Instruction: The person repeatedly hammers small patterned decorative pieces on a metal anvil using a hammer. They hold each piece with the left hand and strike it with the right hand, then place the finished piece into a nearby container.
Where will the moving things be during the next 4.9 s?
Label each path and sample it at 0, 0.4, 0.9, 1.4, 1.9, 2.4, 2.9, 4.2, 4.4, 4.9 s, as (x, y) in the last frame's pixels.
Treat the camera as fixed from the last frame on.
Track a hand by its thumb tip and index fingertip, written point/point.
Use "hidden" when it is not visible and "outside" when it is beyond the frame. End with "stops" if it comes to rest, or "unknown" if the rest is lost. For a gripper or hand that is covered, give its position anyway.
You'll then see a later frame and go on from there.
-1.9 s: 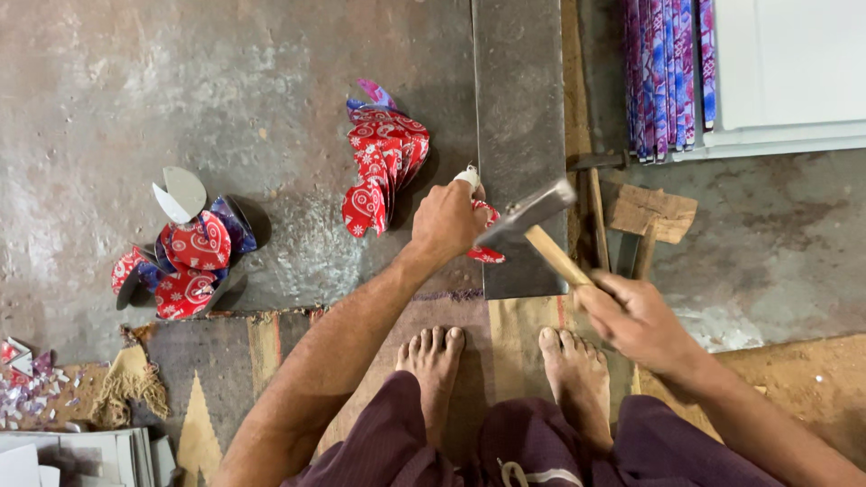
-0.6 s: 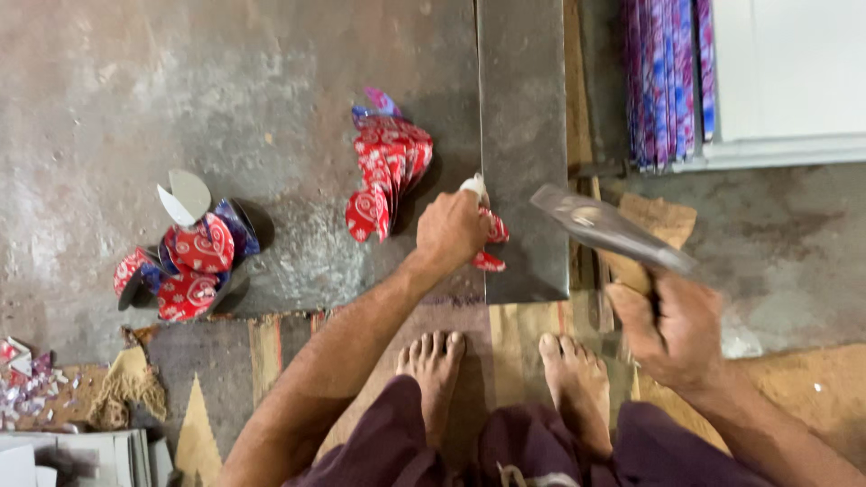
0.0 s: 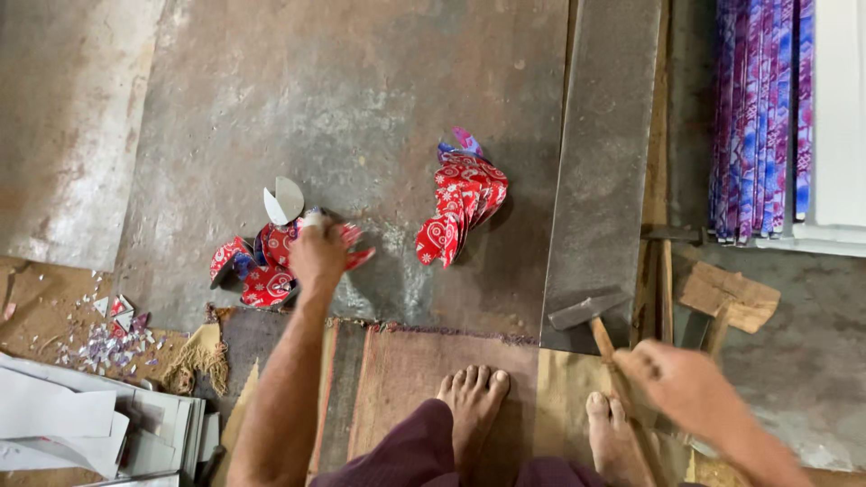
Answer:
steel hammer with wooden handle: (609, 354) (609, 369) (609, 369) (609, 369) (609, 369) (611, 366) (643, 365) (644, 339) (632, 330) (637, 332)
red patterned notched disc: (349, 246) (345, 274) stops
red patterned notched disc: (436, 241) (436, 241) (446, 244) (457, 268) (477, 254) (532, 266) (565, 281) stops
left hand: (334, 222)/(330, 220) (449, 240)/(403, 219) (452, 267)/(428, 215) (448, 258)/(448, 247) (462, 244)/(474, 233) (524, 260)/(517, 246) (556, 270)/(552, 255) (551, 276)/(562, 262) (551, 272)/(564, 259) (549, 269)/(562, 254)
right hand: (627, 364)/(644, 384) (572, 458)/(582, 474) (620, 376)/(602, 370) (611, 333)/(600, 333) (557, 284)/(563, 273) (611, 387)/(638, 375) (659, 404)/(678, 405) (655, 375)/(668, 364) (654, 374)/(667, 363) (651, 368)/(667, 351)

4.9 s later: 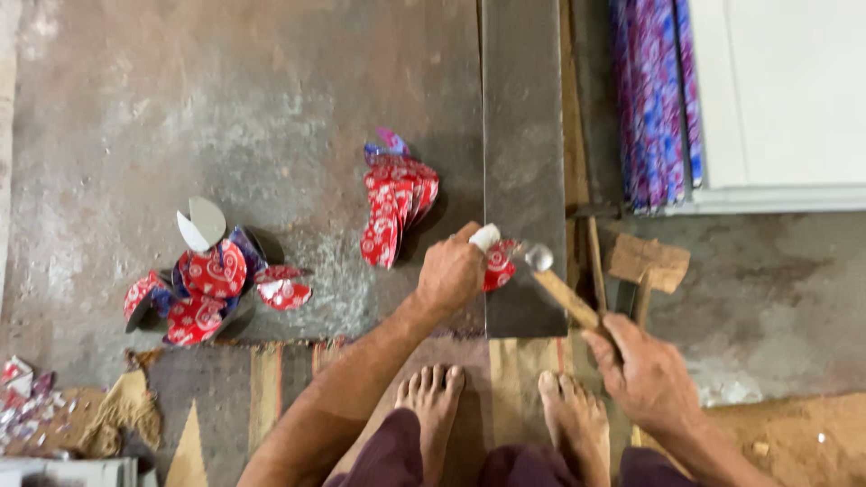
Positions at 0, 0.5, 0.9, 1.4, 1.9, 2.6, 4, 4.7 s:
steel hammer with wooden handle: (571, 303) (572, 306) (577, 309) (607, 309) (562, 347) (576, 386) (573, 372) (584, 313)
red patterned notched disc: (497, 265) (499, 269) (501, 269) (501, 270) (508, 274) (494, 216) (512, 248) (512, 252)
left hand: (485, 254)/(496, 238) (488, 258)/(495, 244) (491, 256)/(500, 242) (484, 263)/(497, 248) (505, 261)/(500, 249) (465, 235)/(471, 245) (484, 255)/(475, 251) (487, 257)/(477, 253)
right hand: (588, 336)/(601, 317) (593, 344)/(604, 335) (595, 345)/(607, 334) (616, 340)/(626, 335) (575, 372)/(575, 385) (597, 326)/(586, 320) (587, 404)/(603, 394) (605, 353)/(613, 348)

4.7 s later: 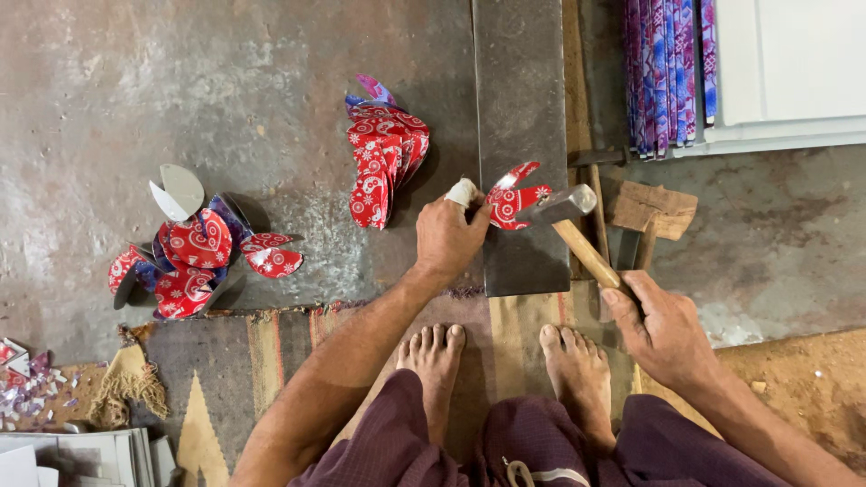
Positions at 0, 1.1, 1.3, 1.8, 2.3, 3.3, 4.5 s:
steel hammer with wooden handle: (590, 257) (568, 262) (579, 282) (579, 284) (565, 318) (565, 318) (568, 266)
red patterned notched disc: (514, 199) (522, 209) (521, 212) (521, 212) (501, 212) (458, 228) (484, 243)
left hand: (489, 206)/(478, 202) (493, 216)/(485, 209) (494, 215)/(484, 210) (493, 214)/(485, 205) (478, 193)/(481, 184) (463, 213)/(461, 207) (483, 226)/(474, 219)
right hand: (611, 296)/(618, 291) (589, 296)/(600, 283) (597, 305)/(586, 331) (589, 307)/(595, 310) (625, 280)/(608, 264) (511, 217)/(521, 217) (590, 298)/(599, 286)

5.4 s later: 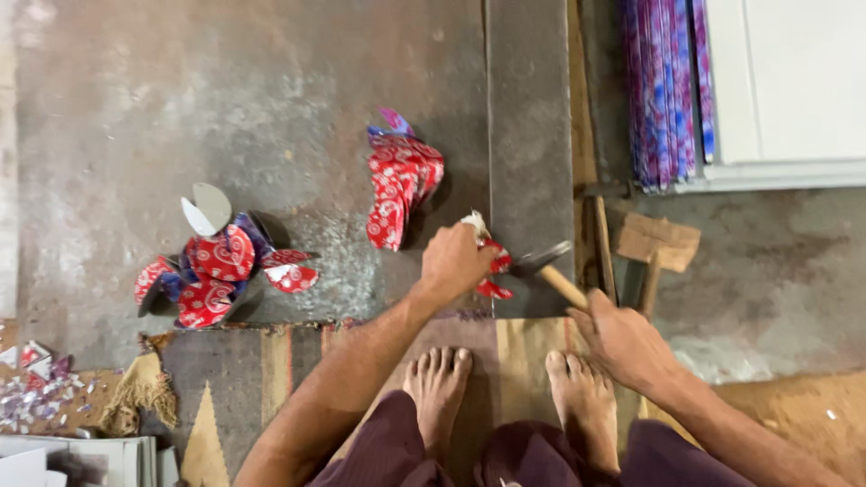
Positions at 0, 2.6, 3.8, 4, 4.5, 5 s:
steel hammer with wooden handle: (571, 294) (567, 314) (578, 295) (590, 287) (611, 238) (588, 211)
red patterned notched disc: (492, 268) (293, 269) stops
red patterned notched disc: (386, 223) (413, 199) (511, 169) (514, 166) (519, 176) (520, 179)
left hand: (494, 252)/(480, 244) (435, 227)/(393, 196) (507, 156)/(498, 148) (510, 155)/(500, 149) (515, 164)/(511, 158) (507, 172)/(514, 153)
right hand: (579, 314)/(594, 308) (770, 265)/(748, 268) (593, 322)/(611, 313) (614, 311)/(630, 321) (629, 277)/(637, 282) (603, 245)/(618, 248)

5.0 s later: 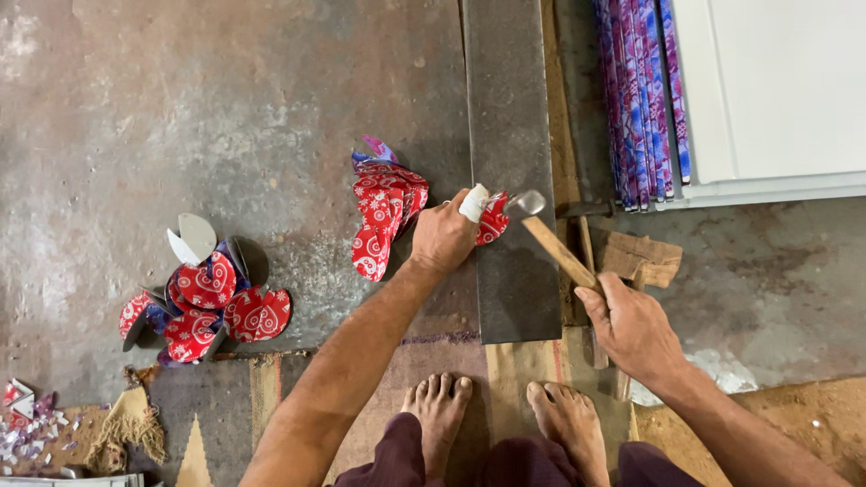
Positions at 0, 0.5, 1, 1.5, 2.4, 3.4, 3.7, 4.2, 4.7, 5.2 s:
steel hammer with wooden handle: (563, 256) (554, 253) (616, 265) (561, 334) (559, 341) (574, 305) (584, 265) (572, 261) (551, 259) (558, 262)
red patterned notched disc: (490, 219) (489, 218) (490, 218) (459, 208) (422, 177) (502, 198) (499, 196) (501, 204) (505, 205) (500, 214)
left hand: (477, 210)/(482, 191) (476, 213)/(482, 192) (475, 211)/(483, 190) (458, 201)/(446, 172) (419, 203)/(420, 206) (478, 208)/(465, 205) (476, 207)/(465, 205) (478, 210)/(468, 209) (480, 213)/(470, 211) (480, 219)/(470, 212)
right hand: (582, 292)/(599, 292) (575, 290)/(596, 293) (603, 284)/(606, 299) (591, 326)/(580, 333) (502, 224)/(502, 221) (596, 337)/(614, 347) (607, 308)/(611, 317) (595, 303)/(601, 310) (577, 303)/(591, 305) (577, 302)/(595, 303)

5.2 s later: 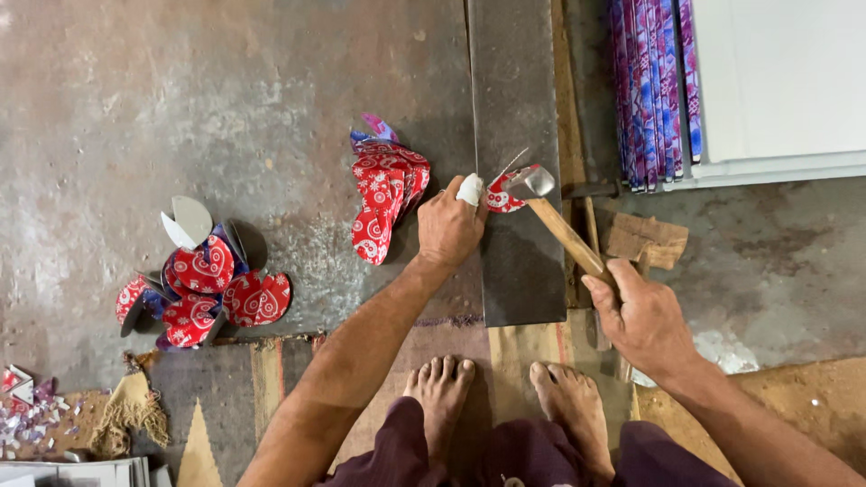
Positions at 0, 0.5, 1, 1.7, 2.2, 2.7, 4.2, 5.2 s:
steel hammer with wooden handle: (568, 239) (558, 242) (558, 240) (560, 241) (565, 243) (563, 247) (552, 340) (580, 304)
red patterned notched disc: (507, 191) (511, 188) (514, 187) (515, 188) (514, 190) (515, 189) (453, 240) (479, 250)
left hand: (487, 197)/(477, 189) (485, 194)/(476, 189) (485, 195)/(477, 190) (487, 193)/(477, 192) (485, 197)/(478, 192) (487, 196)/(479, 191) (456, 225)/(450, 225) (486, 242)/(472, 231)
right hand: (586, 280)/(604, 281) (583, 284)/(598, 289) (583, 282)/(601, 282) (585, 281)/(603, 279) (591, 287)/(594, 297) (581, 277)/(592, 286) (485, 252)/(491, 244) (601, 337)/(617, 340)

